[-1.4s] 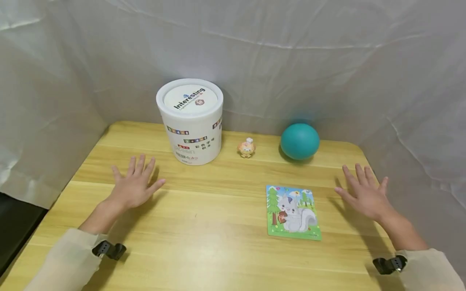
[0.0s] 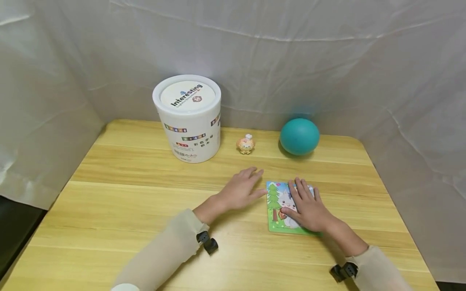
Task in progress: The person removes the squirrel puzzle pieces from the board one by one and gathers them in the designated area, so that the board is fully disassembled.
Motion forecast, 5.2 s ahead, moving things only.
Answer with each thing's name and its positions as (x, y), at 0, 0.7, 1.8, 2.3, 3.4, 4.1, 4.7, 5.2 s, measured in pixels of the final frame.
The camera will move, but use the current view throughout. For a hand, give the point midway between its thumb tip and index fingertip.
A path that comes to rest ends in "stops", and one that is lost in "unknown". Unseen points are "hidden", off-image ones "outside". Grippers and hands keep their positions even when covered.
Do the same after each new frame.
puzzle piece with green treetop and sky: (275, 191) (275, 191) (277, 190) (276, 189) (270, 183) (229, 182) (188, 179) (166, 177)
left hand: (266, 180) (274, 185) (274, 187) (275, 184) (267, 174) (226, 173) (185, 171) (164, 168)

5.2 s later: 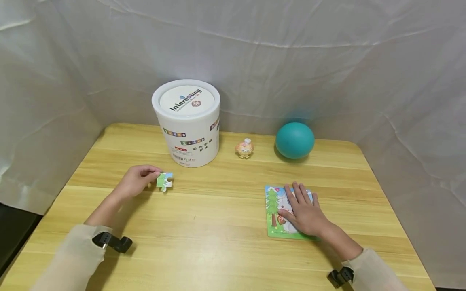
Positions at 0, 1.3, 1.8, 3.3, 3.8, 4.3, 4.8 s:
left hand: (163, 172) (164, 169) (198, 170) (282, 195) (282, 197) (283, 195) (284, 193)
right hand: (284, 197) (284, 197) (294, 195) unknown

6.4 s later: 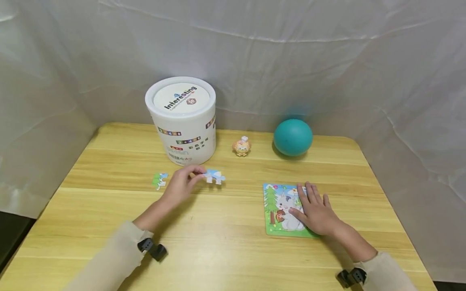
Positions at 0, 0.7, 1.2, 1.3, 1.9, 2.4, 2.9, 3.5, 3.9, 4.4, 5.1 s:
puzzle piece with blue sky: (214, 176) (180, 177) stops
left hand: (207, 175) (171, 176) (172, 177) (173, 177) (205, 175) (255, 175) (285, 187) (293, 195) (296, 198) stops

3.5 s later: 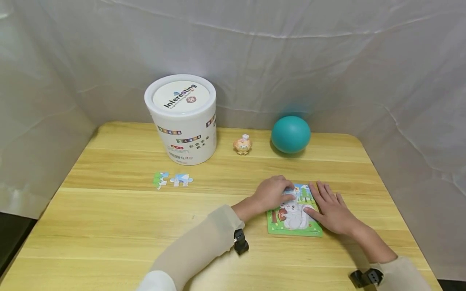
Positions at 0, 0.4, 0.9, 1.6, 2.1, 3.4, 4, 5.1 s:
puzzle piece with small trees: (304, 192) (304, 192) (304, 192) (305, 192) (305, 192) (244, 171) (211, 175) (206, 179)
left hand: (296, 193) (298, 197) (300, 198) (302, 196) (302, 196) (241, 174) (208, 178) (214, 179)

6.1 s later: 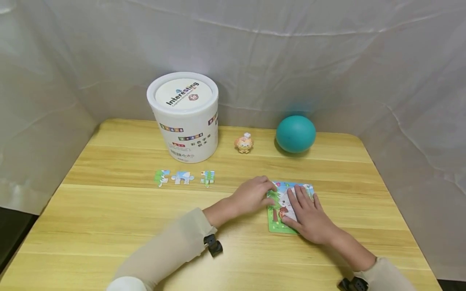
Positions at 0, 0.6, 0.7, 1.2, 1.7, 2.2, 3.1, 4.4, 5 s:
puzzle piece with tree and squirrel face: (277, 204) (277, 204) (277, 204) (278, 203) (278, 201) (276, 199) (220, 191) (156, 201) (156, 200)
left hand: (277, 197) (279, 203) (280, 203) (281, 201) (281, 199) (278, 189) (221, 185) (158, 194) (156, 192)

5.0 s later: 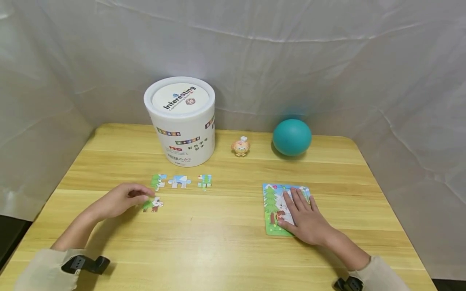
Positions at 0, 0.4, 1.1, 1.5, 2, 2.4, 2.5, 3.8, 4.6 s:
left hand: (153, 196) (173, 190) (249, 195) (275, 198) (285, 201) (287, 203) stops
right hand: (283, 206) (283, 206) (296, 205) unknown

